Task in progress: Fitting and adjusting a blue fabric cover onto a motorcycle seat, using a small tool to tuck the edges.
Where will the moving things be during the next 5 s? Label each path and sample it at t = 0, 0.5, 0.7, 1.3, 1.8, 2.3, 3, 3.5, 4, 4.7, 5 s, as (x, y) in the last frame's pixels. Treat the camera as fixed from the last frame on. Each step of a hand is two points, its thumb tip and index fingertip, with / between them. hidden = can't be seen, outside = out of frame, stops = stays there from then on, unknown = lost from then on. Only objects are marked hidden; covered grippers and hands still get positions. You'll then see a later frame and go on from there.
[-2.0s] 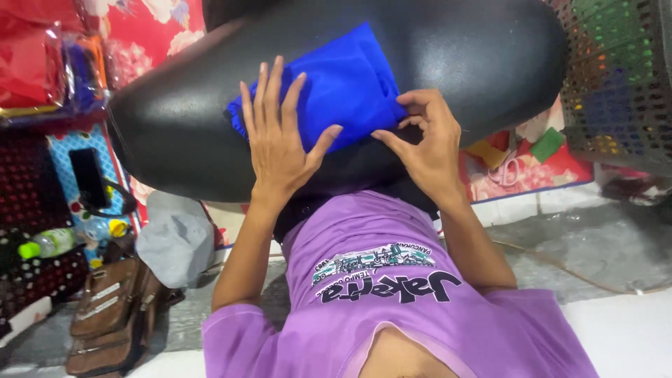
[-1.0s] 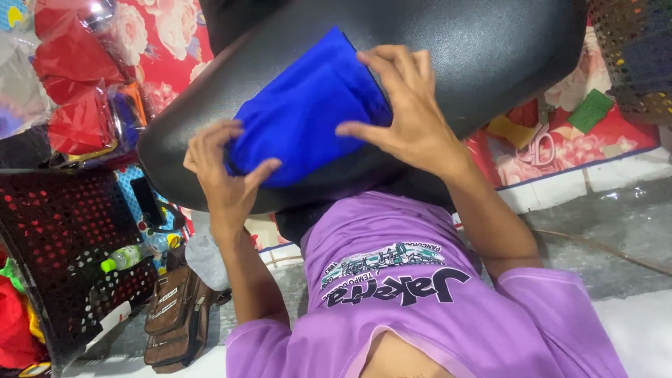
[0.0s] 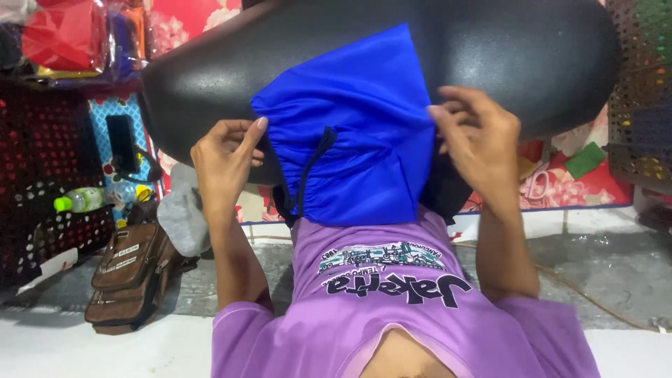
blue fabric cover with black elastic trim: (349, 131) (344, 129) (346, 132) (344, 129) (342, 132) (347, 130) (351, 126) (351, 125) (345, 127) (341, 117) (342, 113)
left hand: (265, 120)/(253, 127) (263, 127)/(261, 134) (249, 119)/(255, 130) (261, 110)/(253, 124) (262, 111)/(252, 125) (267, 114)/(256, 125) (299, 131)/(262, 109) (345, 158)/(318, 128) (320, 204)/(340, 194) (284, 112)/(279, 110) (284, 94)/(278, 98)
right hand: (430, 113)/(436, 96) (406, 106)/(416, 99) (417, 97)/(419, 92) (415, 96)/(420, 75) (430, 108)/(425, 95) (428, 150)/(424, 154) (414, 153)/(433, 152) (385, 210)/(395, 193) (371, 227)/(365, 199) (386, 88)/(396, 99) (380, 52)/(403, 78)

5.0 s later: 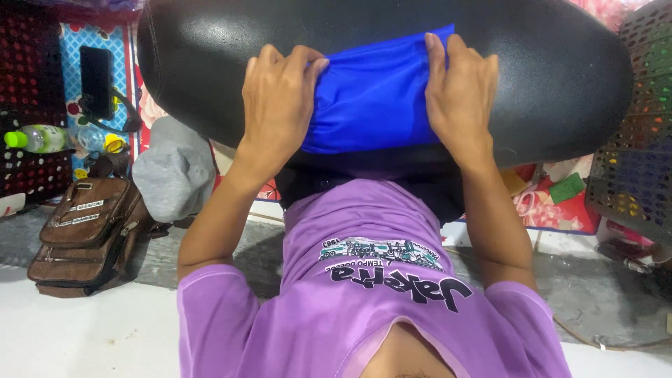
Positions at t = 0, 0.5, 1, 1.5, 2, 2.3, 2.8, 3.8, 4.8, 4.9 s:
blue fabric cover with black elastic trim: (378, 94) (370, 97) (369, 97) (381, 95) (376, 96) (375, 95) (369, 99) (372, 99) (370, 37) (380, 53)
left hand: (323, 61)/(314, 64) (321, 64)/(310, 57) (349, 86)/(348, 49) (346, 87)/(346, 50) (345, 86)/(345, 48) (346, 87)/(346, 49) (327, 90)/(312, 50) (326, 111)/(288, 102) (410, 148)/(440, 122) (412, 166)/(440, 124)
right hand: (431, 38)/(446, 72) (421, 37)/(439, 61) (421, 38)/(438, 54) (333, 125)/(343, 65) (347, 113)/(362, 51) (366, 99)/(391, 37) (379, 95)/(409, 32) (380, 96)/(409, 31) (429, 131)/(408, 103) (430, 123)/(406, 113)

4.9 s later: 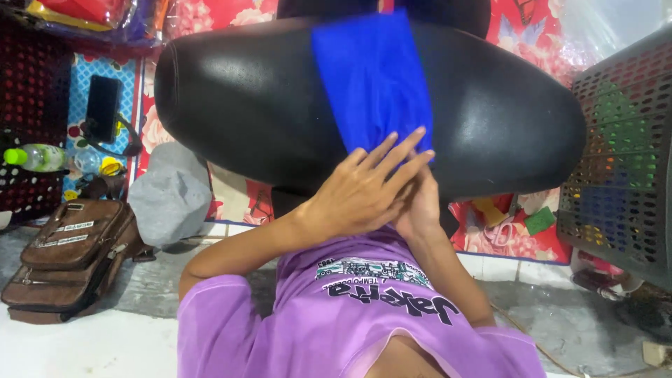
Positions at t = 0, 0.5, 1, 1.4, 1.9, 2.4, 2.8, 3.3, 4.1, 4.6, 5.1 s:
blue fabric cover with black elastic trim: (376, 92) (377, 107) (379, 104) (376, 105) (376, 105) (376, 106) (381, 104) (377, 108) stops
left hand: (404, 187)/(428, 151) (323, 53)/(320, 45) (326, 44)/(322, 43) (329, 51)/(319, 50) (322, 48)/(319, 43) (320, 51)/(320, 42) (375, 47)/(387, 34) (391, 61)/(408, 48) (377, 43)/(371, 40) (376, 32)/(375, 26) (375, 38)/(370, 30)
right hand: (418, 153)/(397, 144) (412, 151)/(395, 135) (415, 154)/(397, 137) (406, 158)/(392, 149) (405, 161)/(393, 154) (405, 161)/(392, 150) (404, 160)/(392, 158) (404, 161)/(390, 154) (402, 163)/(390, 161) (406, 166)/(394, 161) (409, 162)/(393, 153)

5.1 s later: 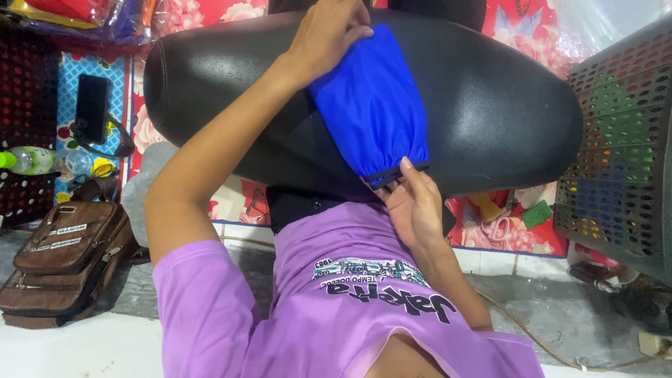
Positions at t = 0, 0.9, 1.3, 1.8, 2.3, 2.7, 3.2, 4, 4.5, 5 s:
blue fabric cover with black elastic trim: (371, 105) (363, 100) stops
left hand: (368, 32)/(363, 24) (407, 179)/(427, 153) (404, 181)/(428, 152) (401, 180)/(428, 151) (402, 180)/(427, 151) (402, 180)/(426, 151) (399, 183)/(412, 155) stops
right hand: (404, 160)/(388, 151) (406, 161)/(397, 180) (433, 158)/(429, 160) (291, 67)/(305, 45) (299, 61)/(318, 50) (296, 55)/(310, 50) (294, 54)/(309, 41) (294, 57)/(296, 41) (296, 49)/(294, 36) (288, 60)/(305, 55)

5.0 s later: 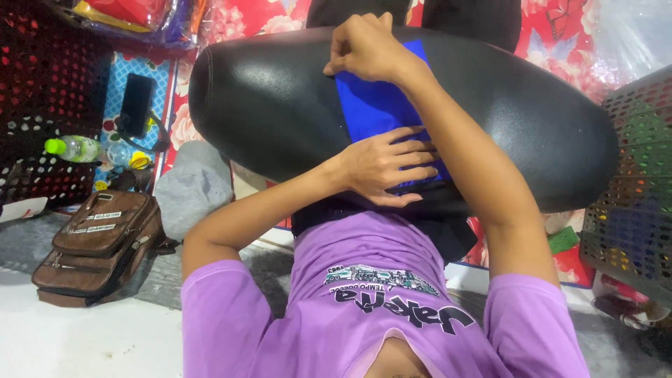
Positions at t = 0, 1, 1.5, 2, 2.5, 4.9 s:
blue fabric cover with black elastic trim: (388, 113) (387, 113) (387, 118) (390, 117) (391, 115) (375, 116)
left hand: (421, 196)/(435, 171) (420, 195)/(434, 174) (420, 195)/(436, 174) (418, 199)/(437, 179) (421, 194)/(439, 172) (445, 146)/(454, 93)
right hand: (324, 73)/(340, 69) (322, 44)/(344, 42) (338, 23)/(363, 32) unknown

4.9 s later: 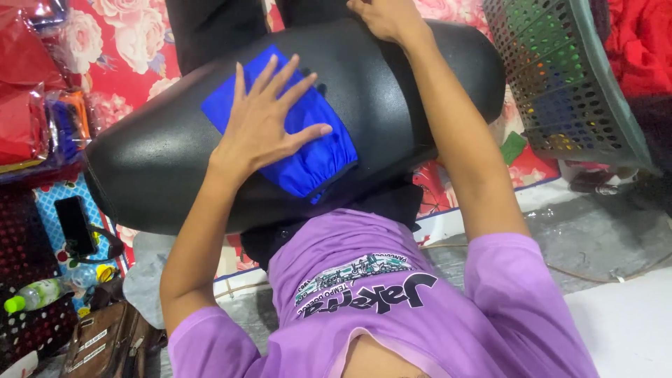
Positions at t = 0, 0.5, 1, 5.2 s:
blue fabric cover with black elastic trim: (281, 126) (296, 129) (279, 126) (279, 126)
left hand: (328, 131)/(315, 78) (301, 113)/(292, 58) (168, 51)/(160, 38) (157, 24)/(140, 14)

